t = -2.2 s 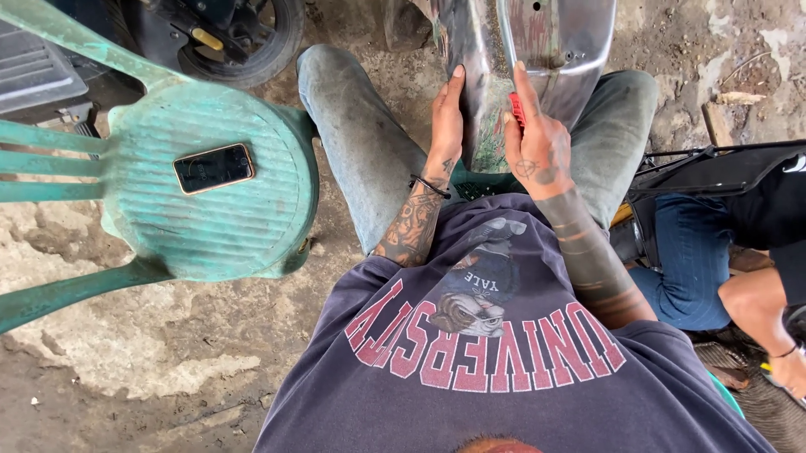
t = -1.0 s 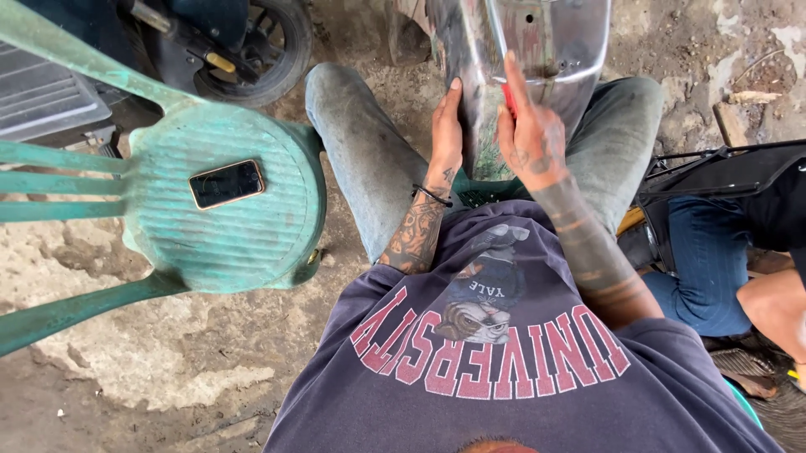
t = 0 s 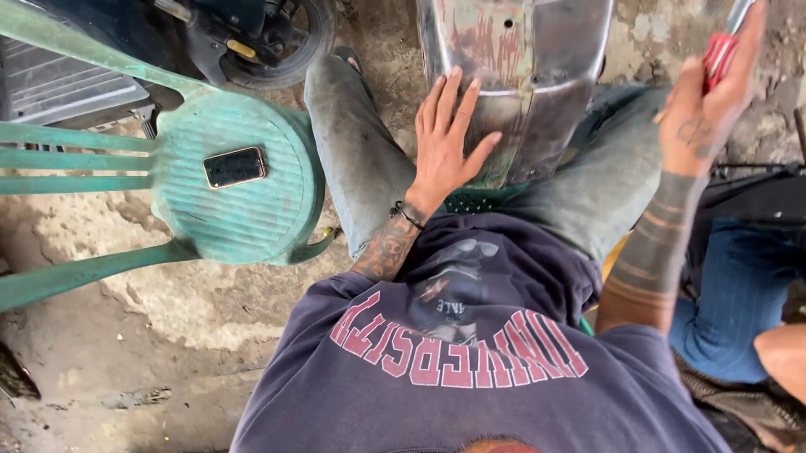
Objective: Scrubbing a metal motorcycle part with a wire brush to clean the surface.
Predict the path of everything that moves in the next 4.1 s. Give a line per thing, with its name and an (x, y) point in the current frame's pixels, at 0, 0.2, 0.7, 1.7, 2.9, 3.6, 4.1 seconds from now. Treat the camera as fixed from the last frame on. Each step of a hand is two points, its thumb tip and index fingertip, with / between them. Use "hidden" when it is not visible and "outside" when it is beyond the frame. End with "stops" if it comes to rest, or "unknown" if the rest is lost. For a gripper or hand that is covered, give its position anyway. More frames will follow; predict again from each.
red-handled wire brush: (735, 19) (716, 20) (702, 14) (692, 12) (692, 15) stops
left hand: (494, 129)/(469, 80) (447, 82)/(409, 42) (456, 89)/(439, 23) (509, 135)/(539, 90) (534, 35)/outside (469, 123)/(445, 68) (481, 134)/(461, 83)
right hand: (698, 56)/(763, 7) (680, 71)/(732, 30) (654, 72)/(698, 42) (648, 79)/(693, 44) stops

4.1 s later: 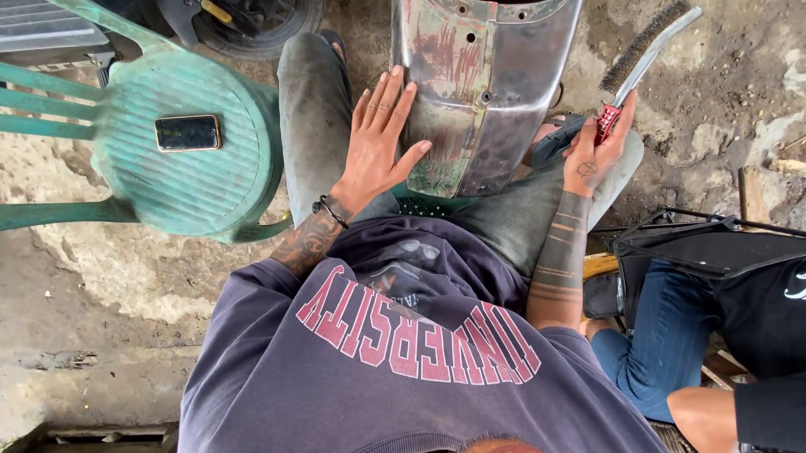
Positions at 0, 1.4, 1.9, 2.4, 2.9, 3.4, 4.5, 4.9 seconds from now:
red-handled wire brush: (639, 65) (614, 83) (566, 114) (437, 80) (429, 78) (426, 97) (424, 77) (425, 82)
metal motorcycle body part: (479, 76) (468, 86) (466, 96) (472, 103) (474, 113) stops
left hand: (429, 140)/(414, 85) (393, 106)/(413, 101) (390, 105)/(414, 96) (390, 103)/(411, 97) stops
right hand: (596, 117)/(637, 91) (584, 114)/(622, 93) (546, 117)/(584, 81) (445, 137)/(445, 86) (433, 131)/(433, 86) (428, 116)/(431, 71) (426, 131)/(429, 86) (426, 118)/(430, 72)

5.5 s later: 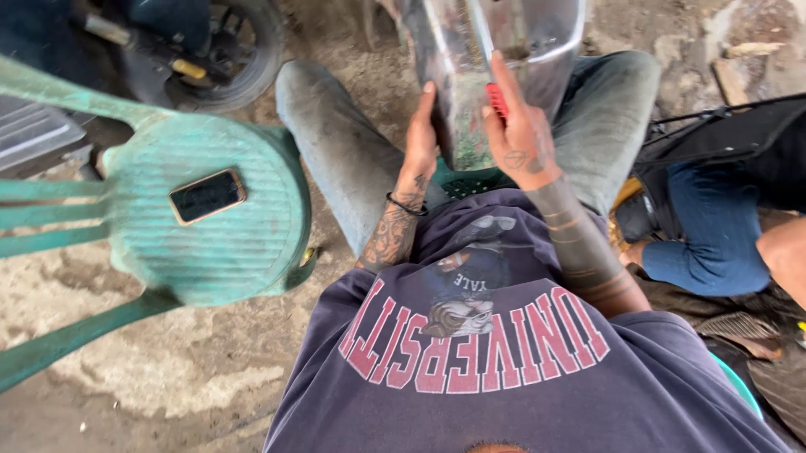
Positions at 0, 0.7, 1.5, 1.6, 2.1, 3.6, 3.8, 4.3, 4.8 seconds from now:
red-handled wire brush: (482, 38) (464, 21) (472, 38) (473, 37) (480, 41) (469, 46) (464, 45) (475, 51) (476, 52)
metal motorcycle body part: (491, 63) (489, 60) (491, 75) (490, 73) (490, 72) (491, 76) stops
right hand: (486, 104)/(496, 54) (483, 86)/(479, 38) (482, 83)/(477, 40) (484, 86)/(481, 42) (488, 94)/(489, 44) (479, 96)/(476, 49) (480, 102)/(476, 56) (487, 109)/(486, 66) (484, 100)/(485, 60)

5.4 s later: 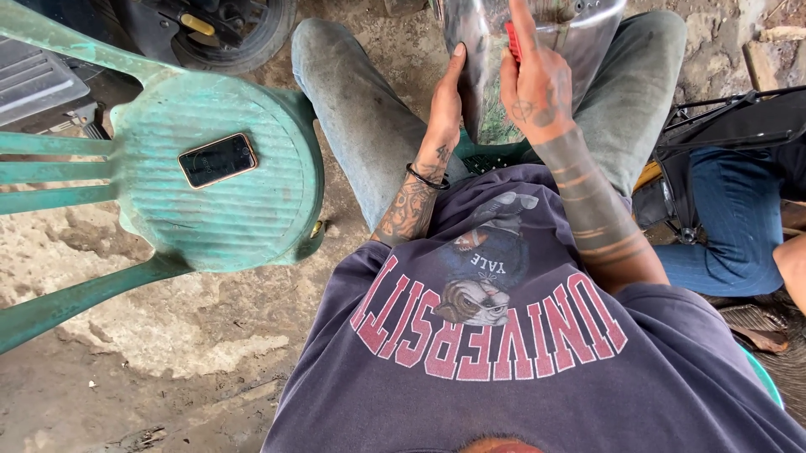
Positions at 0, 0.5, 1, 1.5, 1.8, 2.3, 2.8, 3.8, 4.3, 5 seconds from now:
red-handled wire brush: (511, 28) (518, 22) (524, 11) (521, 11) (521, 2) (518, 6) (518, 9) (510, 16) (503, 5) (514, 22)
right hand: (511, 53)/(519, 1) (516, 59)/(526, 8) (523, 72)/(533, 21) (519, 75)/(531, 26) (520, 71)/(534, 20) (520, 80)/(532, 29) (516, 73)/(530, 21) (509, 70)/(519, 22) (506, 64)/(515, 8) (515, 83)/(527, 35)

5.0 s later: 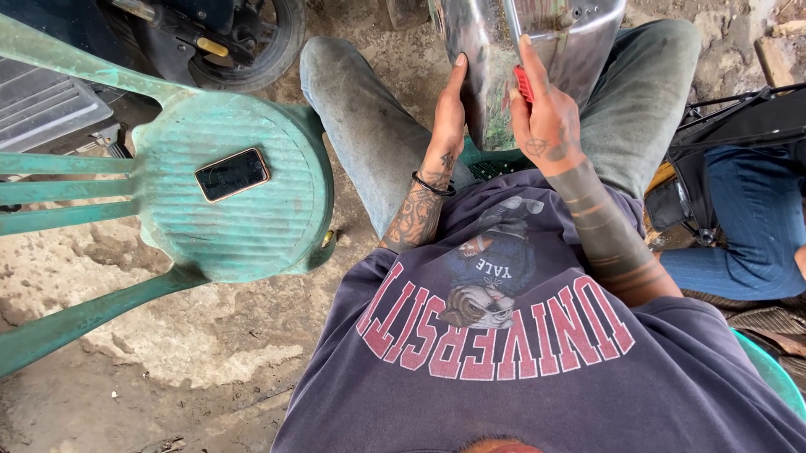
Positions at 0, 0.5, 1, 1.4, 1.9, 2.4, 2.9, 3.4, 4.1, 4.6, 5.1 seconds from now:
red-handled wire brush: (514, 28) (507, 20) (506, 34) (508, 38) (504, 15) (504, 0) outside outside (521, 8) (518, 4) (510, 5)
right hand: (517, 86)/(526, 40) (512, 78)/(518, 30) (510, 72)/(514, 22) (511, 77)/(515, 28) (511, 75)/(516, 24) (512, 68)/(518, 16) (515, 63)/(525, 10) (521, 66)/(529, 15) (527, 75)/(533, 24) (521, 69)/(530, 17) (516, 61)/(521, 8)

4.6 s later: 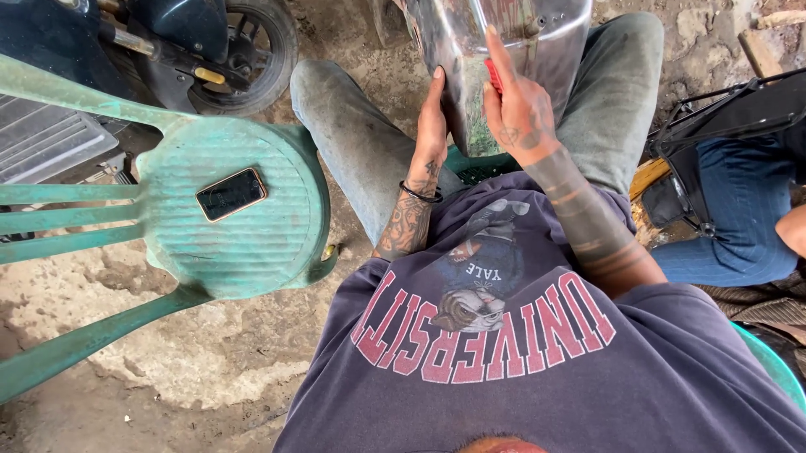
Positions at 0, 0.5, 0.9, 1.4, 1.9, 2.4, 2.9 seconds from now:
red-handled wire brush: (484, 24) (476, 25) (477, 29) (473, 25) (469, 23) (463, 29) (469, 32)
right hand: (493, 82)/(495, 35) (488, 76)/(486, 27) (490, 83)/(490, 35) (487, 77)/(485, 30) (484, 83)/(482, 33) (479, 82)/(474, 32) (482, 84)/(480, 35)

